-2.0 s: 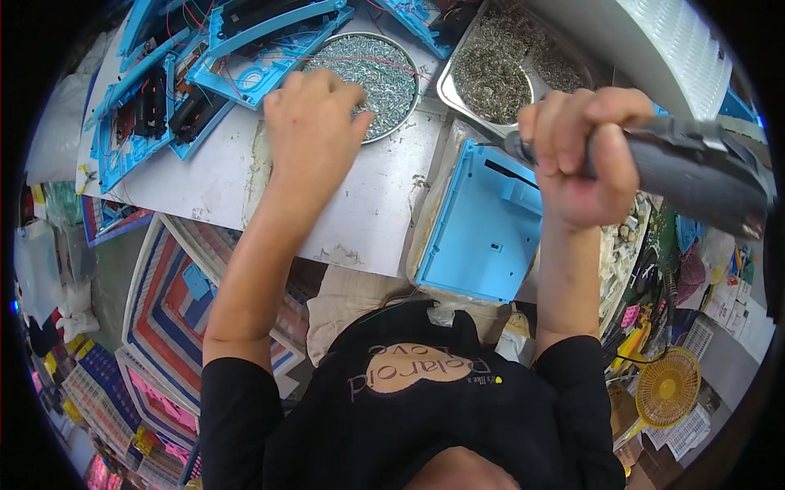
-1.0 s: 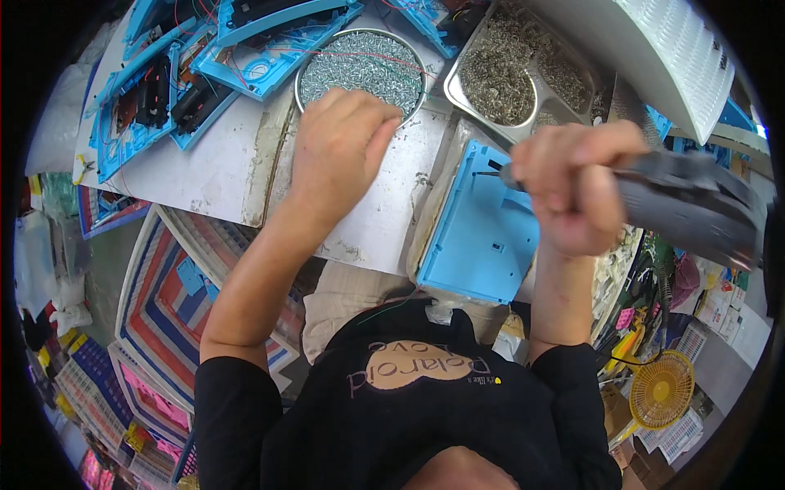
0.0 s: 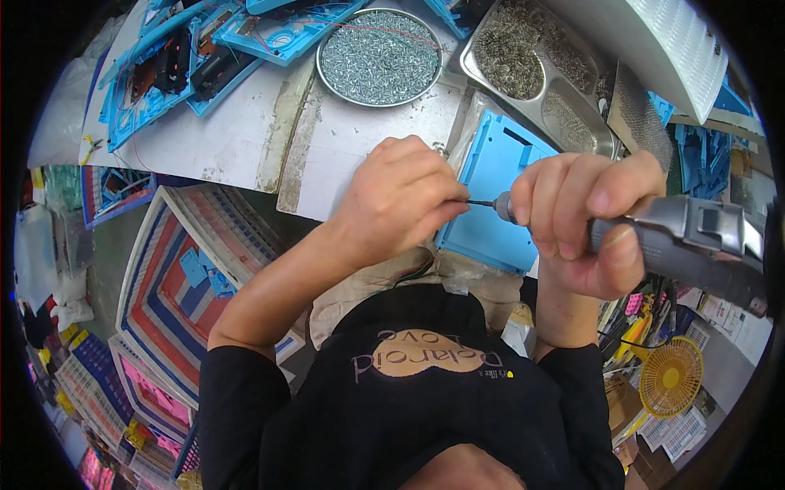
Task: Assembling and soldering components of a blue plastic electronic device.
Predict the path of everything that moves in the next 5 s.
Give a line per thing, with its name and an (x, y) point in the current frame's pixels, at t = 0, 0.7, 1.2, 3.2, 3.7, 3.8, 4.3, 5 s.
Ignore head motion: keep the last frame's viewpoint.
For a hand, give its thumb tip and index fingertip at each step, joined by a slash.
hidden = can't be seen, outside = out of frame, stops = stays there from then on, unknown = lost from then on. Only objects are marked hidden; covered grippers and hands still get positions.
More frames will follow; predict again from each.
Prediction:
gray electric screwdriver: (675, 243) (640, 282) (621, 328) (700, 316) (698, 271) (697, 262) (704, 264) (714, 272)
closed blue plastic casing: (500, 190) (500, 190) (505, 188) (503, 198) (211, 314) (235, 318) (217, 303) hidden
small silver screw: (467, 202) (443, 222) hidden hidden hidden hidden hidden hidden
white crate with striped liner: (199, 284) (199, 284) (199, 284) (199, 284) (199, 284) (199, 284) (202, 309) (220, 288)
left hand: (454, 202)/(458, 194) (444, 222)/(439, 213) (447, 235)/(477, 215) (514, 161)/(526, 132) (213, 321)/(222, 318) (234, 317)/(244, 314) (252, 263)/(243, 257) (308, 275)/(301, 260)
right hand: (619, 265)/(602, 196) (571, 281)/(556, 215) (544, 323)/(546, 276) (657, 289)/(655, 264) (712, 258)/(709, 236) (711, 245)/(707, 223) (690, 225)/(683, 205) (692, 230)/(684, 207)

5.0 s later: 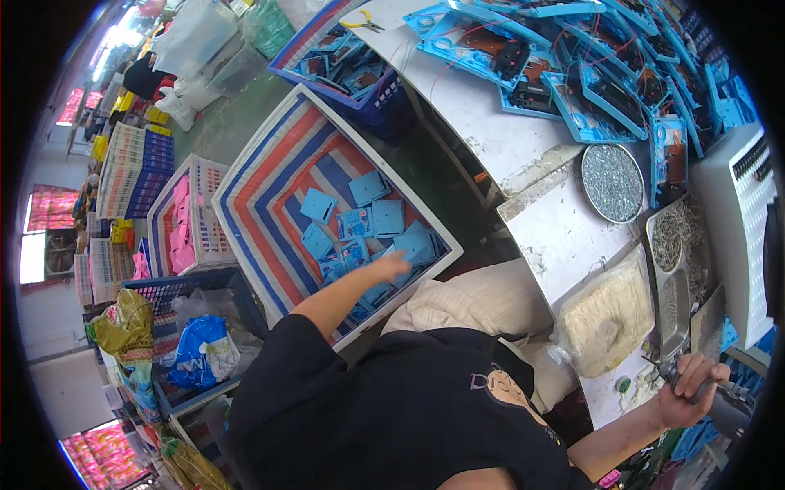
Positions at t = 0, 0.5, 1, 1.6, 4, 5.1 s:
gray electric screwdriver: (718, 402) (723, 389) (744, 349) hidden hidden hidden
white crate with striped liner: (331, 218) (336, 211) (326, 213) (300, 173) (358, 184) (376, 209)
blue crate with striped liner: (343, 67) (343, 67) (343, 67) (336, 46) outside outside
left hand: (406, 274)/(406, 260) (473, 209)/(467, 212) (411, 166)/(401, 162) (364, 105)/(351, 115) (416, 112)/(416, 112) (429, 281)/(428, 271)
right hand: (711, 387)/(713, 370) (713, 377)/(715, 358) (728, 347)/(748, 328) (466, 176)/(437, 133) (455, 166)/(420, 144) (588, 388)/(599, 373)

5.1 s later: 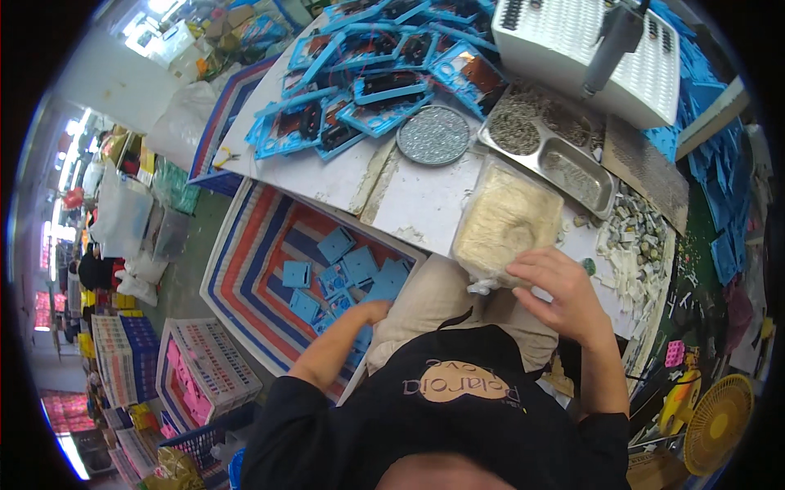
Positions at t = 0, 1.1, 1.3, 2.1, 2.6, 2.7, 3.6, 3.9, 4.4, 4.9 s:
white crate with striped liner: (309, 282) (314, 266) stops
open blue casing with circuit board: (470, 77) (427, 81) (421, 110) (429, 144) (521, 220) (512, 219) (513, 222) (513, 224) (514, 228) (525, 223)
left hand: (391, 316)/(388, 309) (392, 66)/(376, 50) (372, 92)/(377, 64) (387, 89)/(396, 56) (476, 271)/(485, 261) (468, 268)/(477, 258) (507, 284)/(522, 272) (471, 270)/(478, 262) (439, 304)/(445, 293) (469, 274)/(477, 264)
right hand: (521, 292)/(514, 271) (527, 310)/(523, 294) (529, 301)/(524, 286) (450, 97)/(438, 117) (545, 242)/(555, 238) (540, 246)/(558, 236) (522, 296)/(523, 286) (498, 284)/(503, 253) (471, 275)/(481, 254) (658, 119)/(659, 118)

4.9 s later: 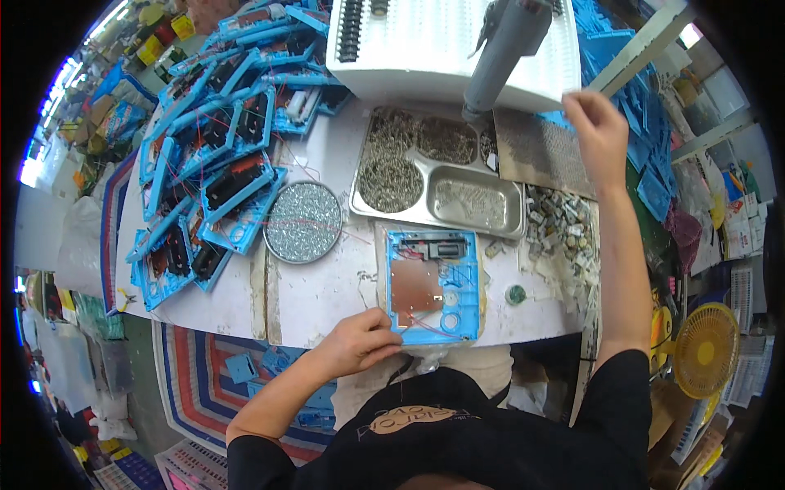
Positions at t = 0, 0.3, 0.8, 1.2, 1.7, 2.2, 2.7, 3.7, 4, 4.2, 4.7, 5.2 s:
white plastic latch: hidden hidden hidden hidden hidden (556, 273) (558, 285) (524, 330) (537, 311) (536, 308) (470, 299) (455, 301)
small metal coil spring: hidden hidden hidden hidden hidden hidden hidden (503, 347) (518, 316) (520, 313) (449, 298) hidden
left hand: (394, 352)/(399, 342) (393, 353)/(395, 343) (391, 352)/(396, 342) (387, 352)/(392, 340) (381, 357)/(390, 342) (470, 207)/(464, 200) (479, 235)/(479, 221) (457, 295)/(456, 280) (465, 293)/(463, 282) (467, 290)/(464, 283) (434, 281)/(432, 278) (437, 286)/(435, 283)
right hand: (558, 104)/(557, 100) (382, 8)/(386, 3) (620, 105)/(602, 100) (457, 326)/(453, 315) (510, 292)/(511, 279) (561, 279)/(560, 272) (547, 302)/(558, 279) (531, 343)/(511, 325) (548, 322)/(526, 302) (542, 319)/(524, 296) (483, 308)/(478, 294) (464, 312)/(462, 298)

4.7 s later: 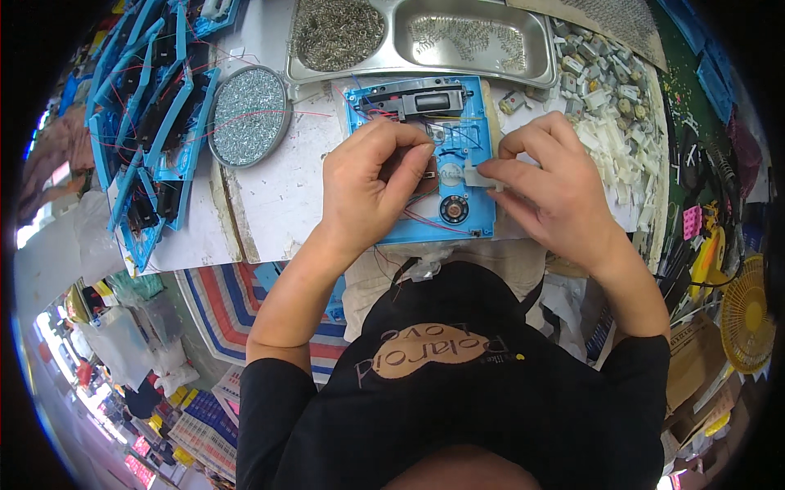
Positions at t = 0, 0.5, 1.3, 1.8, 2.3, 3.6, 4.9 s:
white plastic latch: (481, 178) (460, 180) (468, 174) stops
small silver motor: hidden hidden (565, 99) (568, 177) (610, 204) (568, 168) (486, 242)
left hand: (426, 151)/(423, 148) (433, 159)/(428, 155) (422, 159)/(420, 147) (560, 184)/(536, 180) (544, 13)/(518, 3) (469, 234)/(477, 223) (457, 245)/(459, 233)
right hand: (506, 191)/(495, 170) (479, 194)/(473, 175) (584, 116)/(573, 100) (571, 195)/(582, 170) (606, 226)/(605, 178) (566, 188)/(561, 148) (492, 249)/(498, 239)

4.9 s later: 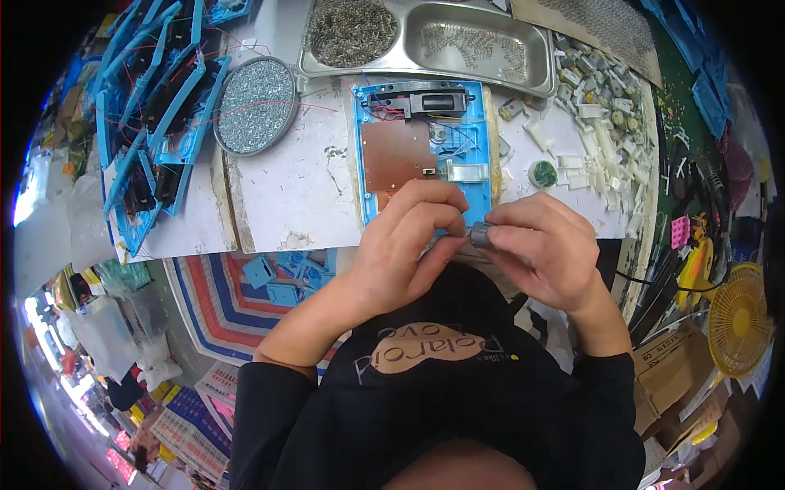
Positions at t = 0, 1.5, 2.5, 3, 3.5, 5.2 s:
small silver motor: (482, 235) (533, 205) (472, 137) (466, 134) stops
left hand: (454, 239)/(457, 226) (432, 155)/(442, 132) (411, 148)/(413, 131) (443, 138)/(439, 127) (443, 139)/(438, 128) (445, 148)/(446, 138)
right hand: (487, 244)/(495, 231) (527, 210)/(543, 201) (475, 151)/(480, 126) (474, 146)/(480, 118) (468, 137)/(464, 122) (671, 251)/(674, 242)

